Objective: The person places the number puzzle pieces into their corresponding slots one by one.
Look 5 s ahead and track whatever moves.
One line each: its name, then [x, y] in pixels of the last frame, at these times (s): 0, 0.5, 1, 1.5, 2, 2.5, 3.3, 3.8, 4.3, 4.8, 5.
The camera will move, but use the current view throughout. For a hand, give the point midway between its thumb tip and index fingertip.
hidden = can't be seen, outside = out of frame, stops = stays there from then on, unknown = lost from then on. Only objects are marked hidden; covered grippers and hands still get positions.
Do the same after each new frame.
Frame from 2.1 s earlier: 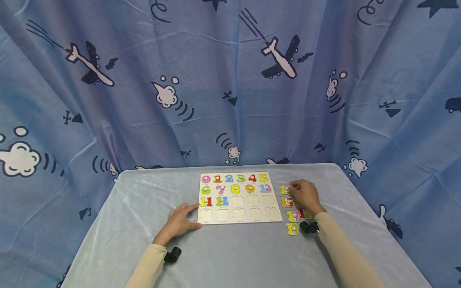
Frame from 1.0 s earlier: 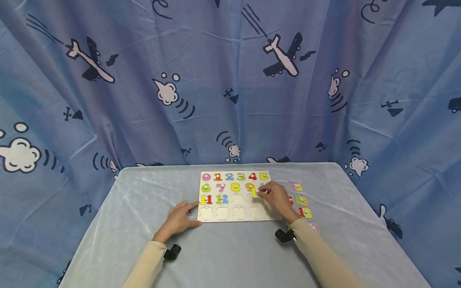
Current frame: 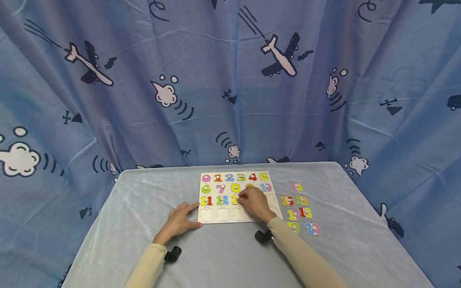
pink number 14 puzzle piece: [297, 187] [297, 187] [297, 187] [297, 187] [297, 187] [297, 187] [297, 187] [296, 186] [279, 188] [260, 195] [254, 198]
right hand: [246, 198] [246, 198] [246, 198] [244, 197] [244, 198] [257, 188] [306, 182] [305, 184] [288, 187] [268, 194] [263, 197]

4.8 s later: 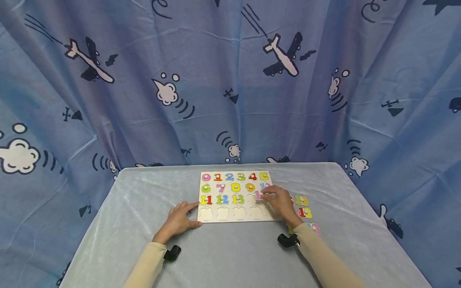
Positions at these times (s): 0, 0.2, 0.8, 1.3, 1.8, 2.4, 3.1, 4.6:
yellow-red number 15 puzzle piece: [288, 200] [288, 200] [288, 200] [288, 200] [288, 200] [286, 200] [268, 198] [268, 198]
right hand: [268, 194] [263, 197] [261, 198] [280, 193] [300, 198] [297, 200] [279, 198] [305, 196]

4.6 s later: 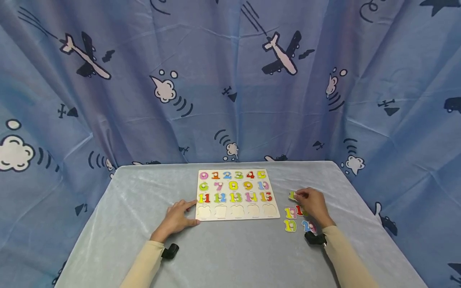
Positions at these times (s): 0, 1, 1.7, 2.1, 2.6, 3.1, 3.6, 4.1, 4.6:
green-orange number 16 puzzle piece: [295, 196] [216, 206] [203, 210] stops
yellow-pink number 17 puzzle piece: [290, 213] [290, 213] [290, 213] [290, 213] [290, 213] [290, 213] [290, 212] [267, 202] [225, 209]
right hand: [302, 194] [224, 206] [212, 210] [217, 206] [269, 197] [297, 206] [299, 211] [273, 202] [232, 208]

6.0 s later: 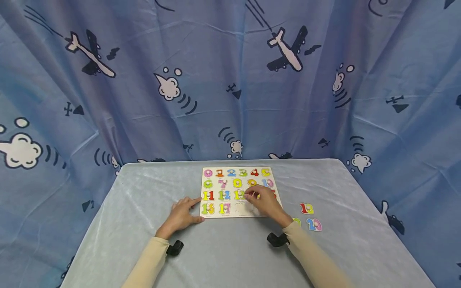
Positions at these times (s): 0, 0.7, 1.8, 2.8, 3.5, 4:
red-yellow number 18 puzzle piece: [307, 209] [307, 209] [292, 201] [242, 207] stops
right hand: [252, 196] [315, 199] [302, 199] [251, 207] [253, 208] [294, 202]

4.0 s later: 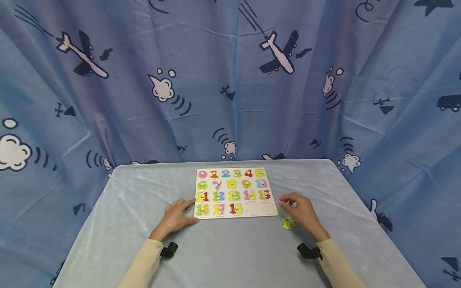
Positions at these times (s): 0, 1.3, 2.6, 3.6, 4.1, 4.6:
yellow-green number 19 puzzle piece: [288, 222] [267, 204] [252, 208] stops
blue-pink number 20 puzzle piece: [307, 223] [307, 223] [307, 223] [307, 223] [290, 210] [269, 207]
right hand: [287, 202] [274, 205] [261, 207] [312, 221] [297, 209] [277, 206]

